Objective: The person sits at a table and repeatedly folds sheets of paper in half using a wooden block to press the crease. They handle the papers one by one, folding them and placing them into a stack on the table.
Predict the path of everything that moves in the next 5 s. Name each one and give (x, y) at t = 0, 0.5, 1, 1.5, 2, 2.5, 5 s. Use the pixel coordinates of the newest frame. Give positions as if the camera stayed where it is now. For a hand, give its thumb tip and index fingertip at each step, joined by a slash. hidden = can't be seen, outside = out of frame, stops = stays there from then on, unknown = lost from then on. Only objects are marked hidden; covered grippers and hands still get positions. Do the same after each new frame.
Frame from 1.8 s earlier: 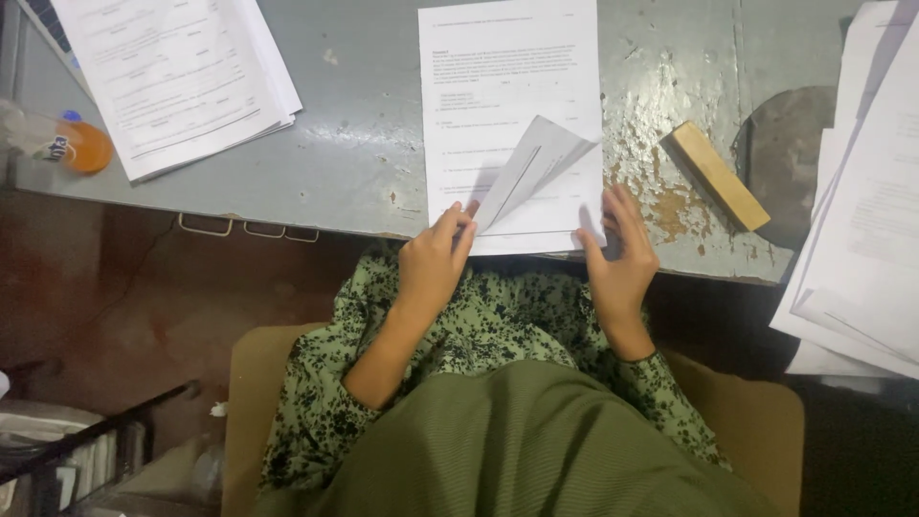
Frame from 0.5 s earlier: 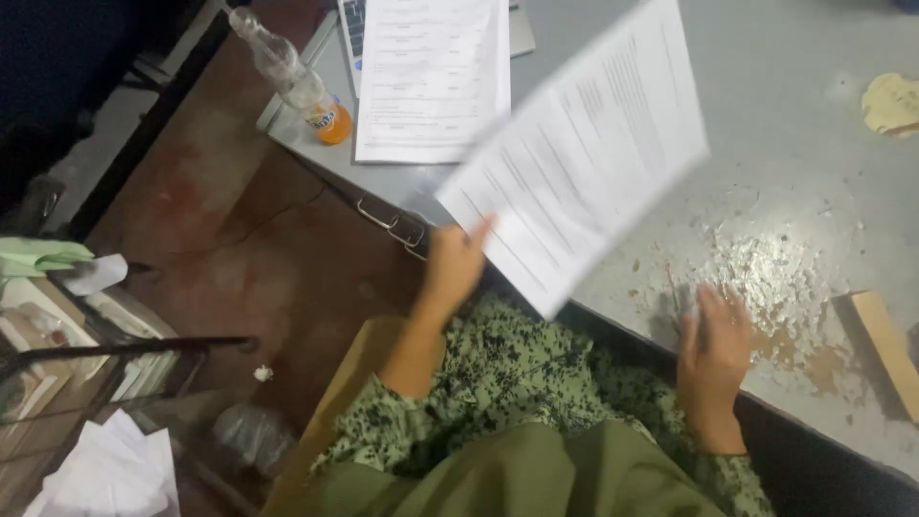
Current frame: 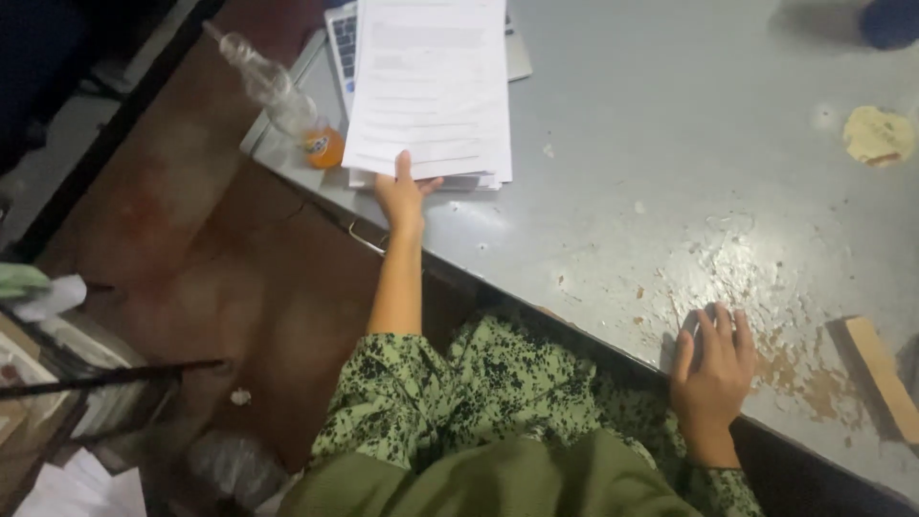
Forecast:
folded printed paper booklet: (428, 83) (465, 115) stops
large printed paper sheet: outside outside outside outside outside outside (653, 267)
left hand: (403, 153)/(400, 154) (409, 172)/(423, 211) (472, 188)/(463, 216) (518, 249)/(521, 252) (709, 426)/(706, 363) (613, 337)/(599, 298) (485, 290)/(462, 266)
right hand: (687, 336)/(700, 313) (732, 362)/(747, 339) outside outside (798, 440)/(812, 421) (633, 454)/(666, 390) unknown

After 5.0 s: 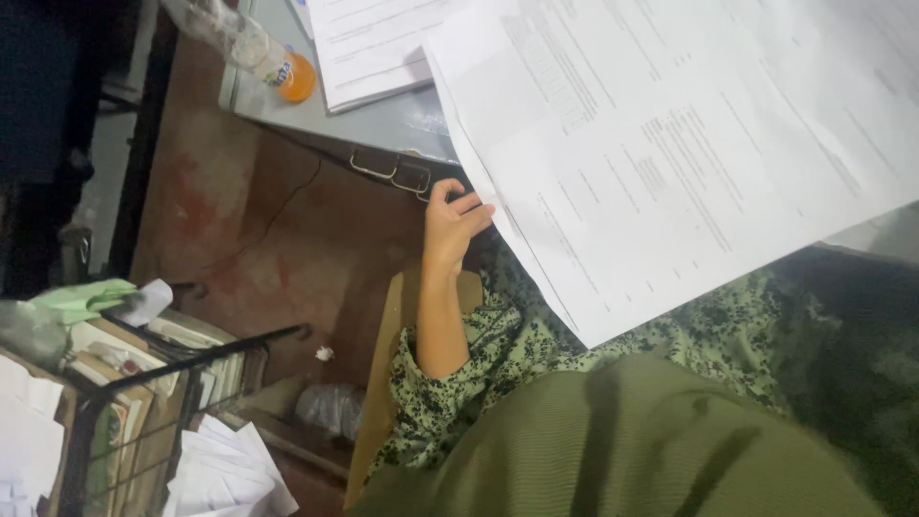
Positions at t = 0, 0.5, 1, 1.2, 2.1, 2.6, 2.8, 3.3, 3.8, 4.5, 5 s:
large printed paper sheet: (675, 129) (685, 128) (666, 155) (656, 132) (678, 147) (678, 148) (678, 145) (676, 136) (674, 149) outside (709, 86)
left hand: (490, 207)/(461, 188) (487, 209)/(477, 172) (514, 213)/(505, 175) (532, 215)/(516, 180) (552, 212)/(532, 190) (552, 211)/(532, 190) (551, 212)/(525, 196) (540, 209)/(517, 196) (554, 200)/(541, 190) (813, 112)/(886, 105) (667, 218)/(687, 180)

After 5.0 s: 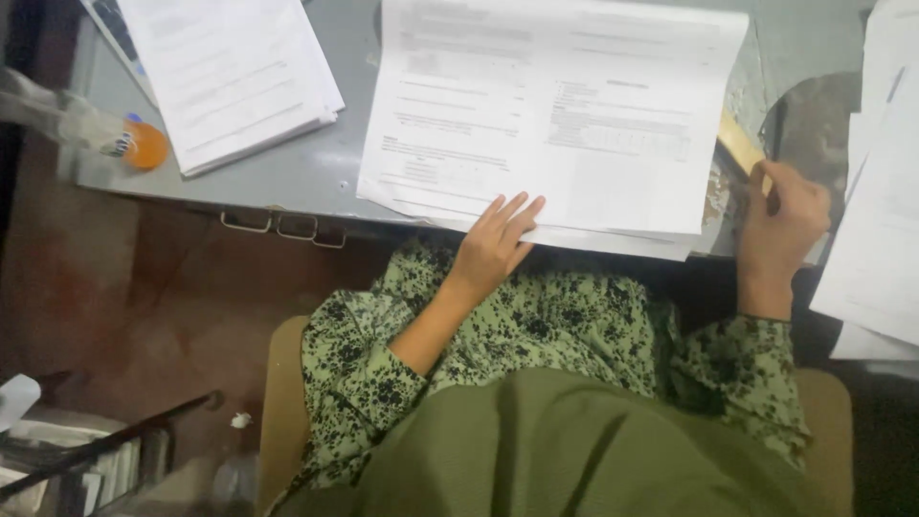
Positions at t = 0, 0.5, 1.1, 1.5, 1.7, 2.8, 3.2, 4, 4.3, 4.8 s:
large printed paper sheet: (546, 122) (552, 130) (557, 128) (552, 127) (552, 126) (540, 110) (529, 98) (542, 114) (536, 113) (530, 107)
wooden block: (745, 151) (799, 159) (867, 169) stops
left hand: (533, 238)/(538, 205) (536, 243)/(533, 232) (479, 226)/(491, 213) (401, 217)/(405, 214) (386, 214)/(386, 214) (528, 257)/(518, 231) (539, 254)/(516, 219) (530, 250)/(517, 216) stops
right hand: (751, 175)/(763, 161) (797, 225)/(808, 218) (561, 247)/(545, 222) (565, 241)/(548, 223) (564, 239)/(547, 223) (555, 216)/(535, 202) (541, 212)/(524, 202) (538, 205)/(526, 198) (533, 208)/(523, 202) (533, 210)/(523, 202)

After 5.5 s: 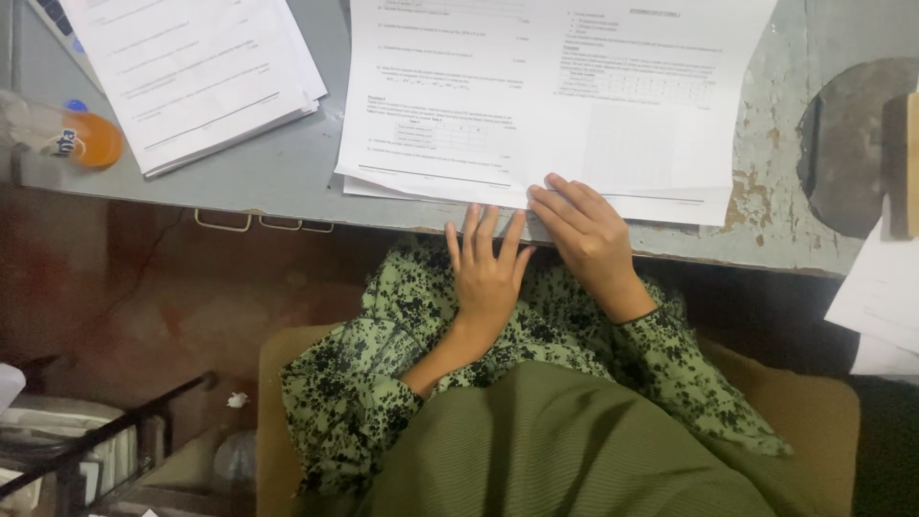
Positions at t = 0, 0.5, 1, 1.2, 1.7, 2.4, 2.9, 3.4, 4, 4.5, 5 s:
large printed paper sheet: (546, 93) (570, 89) (565, 96) (564, 112) (578, 137) (598, 94) (596, 92) (595, 91) (595, 96) (596, 93) (597, 85)
left hand: (532, 245)/(521, 213) (528, 244)/(486, 200) (475, 241)/(394, 193) (410, 249)/(419, 259) (489, 189)/(488, 203) (479, 44)/(458, 37) (479, 55)/(463, 41) (475, 62)/(458, 43) stops
right hand: (540, 213)/(528, 204) (527, 223)/(522, 210) (524, 230)/(523, 217) (530, 247)/(524, 238) (521, 250)/(511, 243) (510, 187)/(517, 115) (512, 189)/(518, 119) (513, 194)/(519, 121) (515, 197)/(520, 123) (512, 197)/(521, 124) (500, 173)/(510, 116)

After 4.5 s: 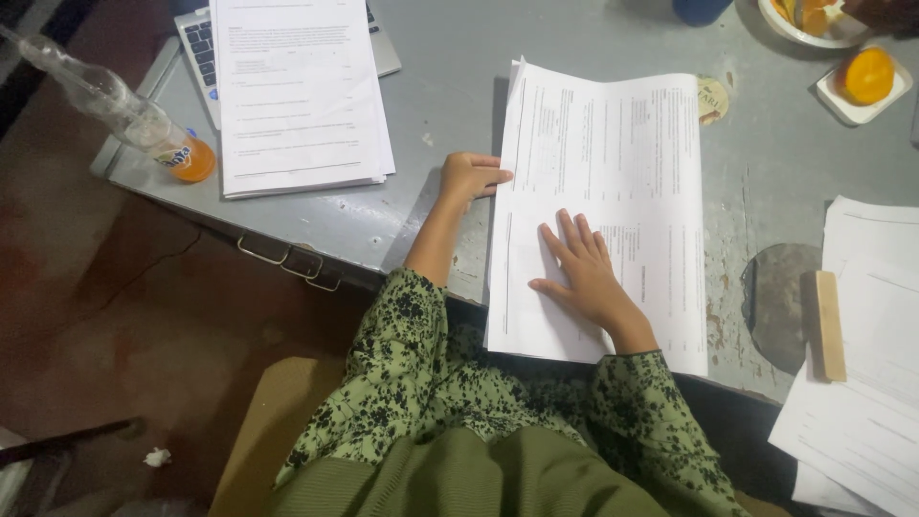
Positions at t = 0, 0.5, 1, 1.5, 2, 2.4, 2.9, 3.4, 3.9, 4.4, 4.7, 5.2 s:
large printed paper sheet: (600, 218) (602, 213) (601, 216) (600, 212) (596, 216) (585, 210) (579, 174) (577, 160) (574, 162) (563, 158) (562, 159) (550, 170)
wooden block: (829, 326) (829, 326) (829, 326) (829, 326) (829, 326) (829, 326) (829, 326) (829, 326) (829, 326) (829, 326) (829, 326) (820, 289)
left hand: (510, 178)/(500, 162) (512, 175)/(501, 161) (510, 198)/(497, 183) (508, 196)/(496, 181) (508, 196)/(492, 180) (505, 194)/(489, 174) (492, 159)/(478, 139) (484, 142)/(470, 127) (476, 118)/(473, 94) (635, 200)/(632, 191) (636, 217)/(636, 190) (627, 232)/(629, 199)
right hand: (524, 282)/(539, 228) (518, 261)/(532, 220) (513, 262)/(528, 217) (511, 262)/(528, 218) (494, 237)/(505, 202) (629, 229)/(648, 207) (643, 217)/(650, 196) (646, 215)/(661, 191) (639, 213)/(655, 191) (638, 219)/(645, 204) (619, 291)/(623, 269) (798, 312)/(825, 292)

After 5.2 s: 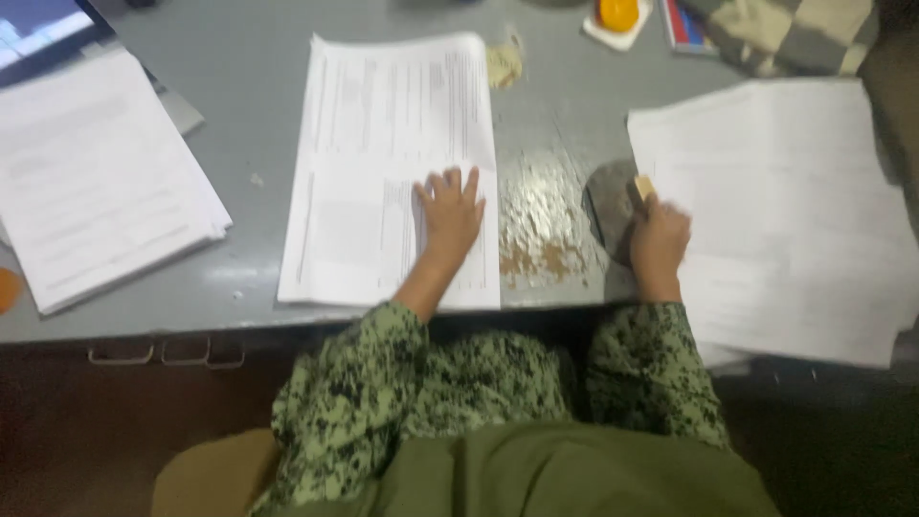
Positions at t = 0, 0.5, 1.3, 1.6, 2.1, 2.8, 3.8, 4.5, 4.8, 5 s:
large printed paper sheet: (393, 172) (391, 174) (392, 173) (386, 173) (384, 172) (380, 179) (395, 177) (426, 236) stops
wooden block: (645, 194) (497, 201) (499, 81) (494, 149) (479, 120) (477, 115) (539, 265) (602, 244) stops
left hand: (482, 204)/(472, 174) (465, 204)/(464, 177) (471, 202)/(463, 170) (465, 185)/(456, 159) (470, 191)/(472, 160) (468, 195)/(467, 157) (480, 209)/(468, 173) (444, 259)/(431, 219) (432, 256)/(392, 211) (418, 253)/(388, 216)
right hand: (638, 219)/(648, 195) (504, 209)/(498, 204) (502, 83)/(514, 103) (500, 161)/(499, 151) (487, 132)/(481, 116) (476, 119)/(467, 108) (551, 282)/(541, 256) (534, 252)/(551, 225) (565, 254)/(565, 246) (565, 244)/(571, 233)

